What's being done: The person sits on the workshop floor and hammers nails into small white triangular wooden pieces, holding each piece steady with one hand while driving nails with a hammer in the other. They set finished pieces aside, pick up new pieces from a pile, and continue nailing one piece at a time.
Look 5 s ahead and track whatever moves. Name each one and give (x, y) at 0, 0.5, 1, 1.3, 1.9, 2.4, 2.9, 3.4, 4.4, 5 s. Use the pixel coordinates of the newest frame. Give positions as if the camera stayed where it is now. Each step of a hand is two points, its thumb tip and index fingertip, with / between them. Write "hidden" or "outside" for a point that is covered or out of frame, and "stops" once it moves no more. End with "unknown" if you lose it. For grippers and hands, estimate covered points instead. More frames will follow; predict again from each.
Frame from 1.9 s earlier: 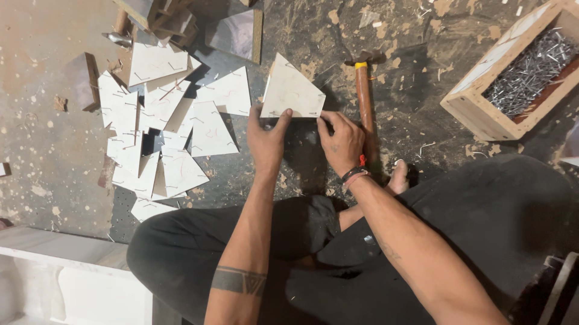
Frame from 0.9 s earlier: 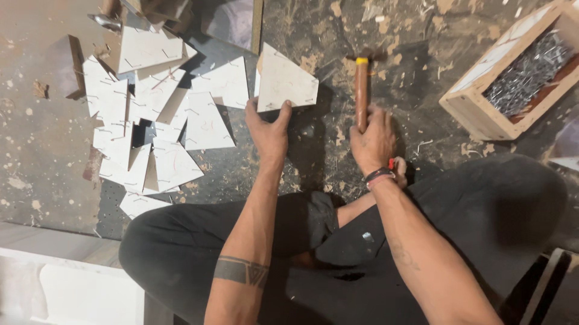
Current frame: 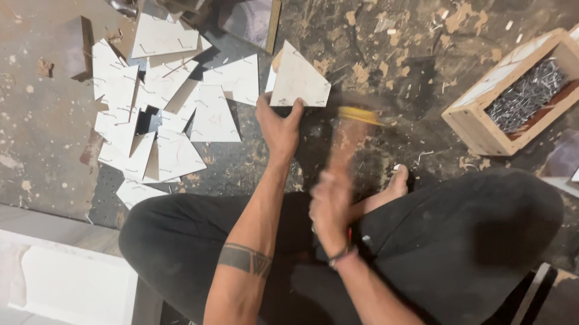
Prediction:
white tapered wooden box assembly: (297, 79) (293, 79) (290, 77) (289, 76) (288, 77) (287, 77) (285, 77) (283, 75) stops
wooden-handled hammer with yellow band: (344, 153) (354, 139) (327, 143) (330, 139) (334, 140) (315, 147) (330, 142) (307, 144) (322, 138) (327, 141)
left hand: (300, 101)/(275, 95) (297, 100)/(271, 96) (294, 99)/(270, 96) (294, 96)/(269, 93) (272, 108)/(266, 90) (275, 109)/(271, 95) (277, 109)/(270, 94) (273, 111)/(266, 95) (275, 110)/(264, 95) (271, 112)/(260, 97)
right hand: (331, 168)/(328, 168) (340, 168)/(334, 165) (324, 163)/(323, 167) (327, 163)/(324, 172) (331, 164)/(325, 169) (318, 170)/(316, 173) (322, 171)/(313, 172) (316, 172)/(309, 177) (315, 164)/(310, 167) (325, 161)/(323, 166)

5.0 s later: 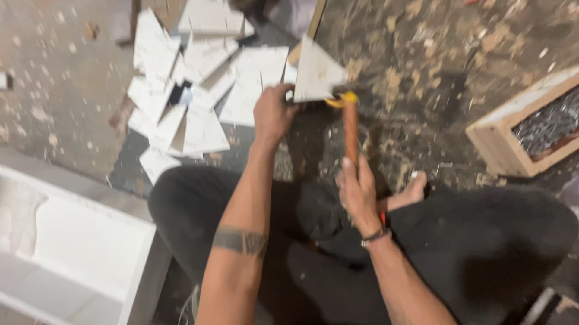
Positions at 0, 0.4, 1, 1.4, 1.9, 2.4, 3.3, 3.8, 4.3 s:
white tapered wooden box assembly: (317, 72) (336, 124) (348, 102) (351, 104) (350, 103) (348, 104) (350, 107) stops
wooden-handled hammer with yellow band: (352, 139) (405, 131) (385, 134) stops
left hand: (301, 104)/(292, 88) (279, 84)/(283, 70) (337, 140)/(346, 86) (340, 131)/(348, 87) (343, 135)/(343, 85) (339, 135)/(329, 79) (333, 128)/(318, 88) (332, 132)/(322, 95) (334, 127)/(325, 94)
right hand: (348, 158)/(344, 164) (385, 148)/(411, 132) (364, 135)/(366, 114) (352, 136)/(363, 116) (351, 134)/(361, 127) (359, 135)/(360, 127) (360, 134)/(359, 130) (359, 134)/(359, 132) (359, 140)/(363, 129)

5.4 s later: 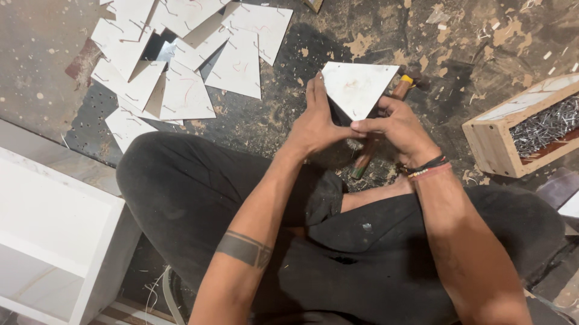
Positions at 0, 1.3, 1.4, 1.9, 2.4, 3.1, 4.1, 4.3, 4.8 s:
white tapered wooden box assembly: (357, 90) (357, 89) (356, 89) (357, 87) (355, 87) (359, 86) (369, 86) (369, 86) (373, 90)
wooden-handled hammer with yellow band: (385, 123) (387, 123) (392, 123) (422, 147) (483, 158) (429, 128) (400, 110) (393, 95) (394, 80)
left hand: (361, 135)/(314, 75) (361, 126)/(313, 76) (361, 126)/(313, 76) (361, 126)/(314, 77) (362, 128)/(315, 76) (364, 126)/(317, 73) (374, 130)/(319, 73) (376, 129)/(321, 74) (383, 134)/(329, 78)
right hand: (357, 125)/(356, 109) (379, 130)/(399, 116) (384, 125)/(394, 113) (412, 196)/(413, 179) (467, 183)/(474, 154) (445, 165)/(447, 126) (409, 141)/(414, 110) (407, 127)/(414, 86) (398, 116)/(404, 76)

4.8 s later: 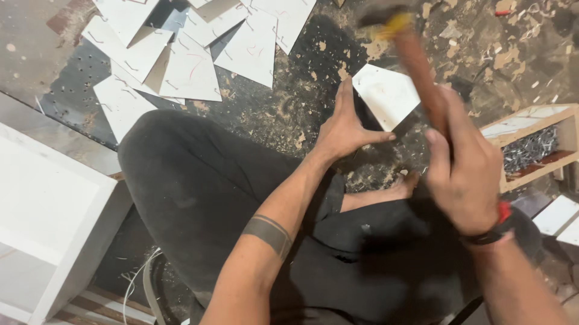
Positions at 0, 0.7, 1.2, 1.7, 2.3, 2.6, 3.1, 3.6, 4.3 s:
white tapered wooden box assembly: (387, 96) (395, 99) (409, 110) (379, 77) (407, 58) (381, 64) (377, 59) (371, 61) (372, 59)
wooden-handled hammer with yellow band: (427, 90) (442, 97) (426, 116) (451, 124) (401, 110) (404, 108) (399, 126) (369, 140) (369, 139)
left hand: (392, 140)/(343, 77) (397, 142)/(343, 79) (403, 151)/(363, 79) (386, 117)/(342, 64) (385, 60)/(408, 12) (356, 73)/(354, 53) (353, 93)/(353, 72) (348, 91)/(348, 74) (349, 92)/(348, 73)
right hand: (426, 126)/(440, 87) (441, 134)/(454, 97) (437, 150)/(441, 115) (435, 142)/(441, 135) (385, 131)/(394, 125) (389, 121)/(387, 122) (379, 152)/(379, 150) (362, 168)/(354, 161) (357, 166)/(353, 161)

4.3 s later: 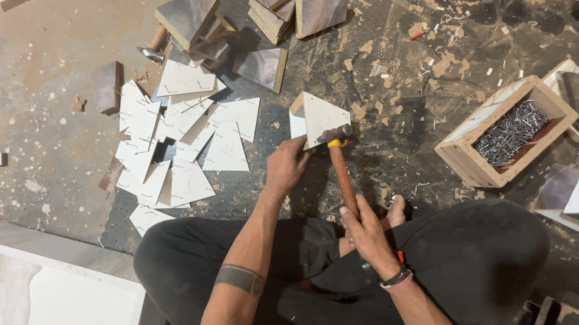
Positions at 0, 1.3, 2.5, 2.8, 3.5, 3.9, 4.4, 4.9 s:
wooden-handled hammer with yellow band: (346, 182) (347, 182) (378, 191) (377, 185) (354, 188) (450, 219) (412, 202) (355, 182)
right hand: (342, 210)/(341, 205) (344, 207)/(342, 202) (380, 201)/(367, 204) (367, 216)/(367, 208) (370, 204)/(360, 214) (394, 224)/(393, 212) (388, 211)/(388, 202) (351, 209)/(350, 213)

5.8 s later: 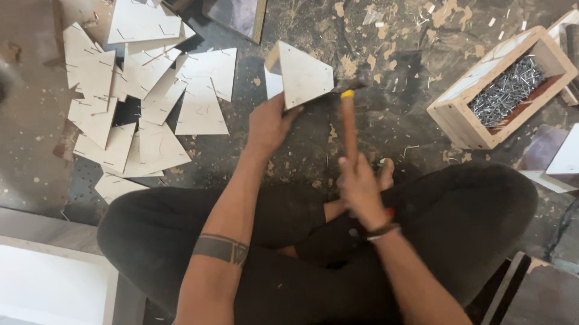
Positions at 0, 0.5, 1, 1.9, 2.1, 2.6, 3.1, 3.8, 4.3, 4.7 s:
white tapered wooden box assembly: (299, 76) (295, 75) (294, 74) (293, 75) (294, 76) (288, 73) (303, 92) (312, 104) (307, 102) (304, 102)
wooden-handled hammer with yellow band: (351, 137) (348, 132) (350, 131) (342, 132) (386, 121) (336, 138) (352, 125) (360, 131) (372, 131) (350, 133)
left hand: (301, 105)/(295, 93) (298, 105)/(291, 96) (297, 105)/(289, 94) (298, 105)/(291, 94) (298, 105)/(290, 95) (292, 103)/(284, 93) (302, 127)/(294, 116) (309, 135)/(303, 124) stops
right hand: (355, 156)/(347, 161) (353, 158)/(341, 162) (367, 152)/(344, 158) (338, 153)/(338, 157) (364, 152)/(361, 151) (333, 158)/(333, 166) (349, 151)/(342, 153) (355, 156)/(352, 160) (363, 156)/(362, 161) (345, 152)/(345, 160)

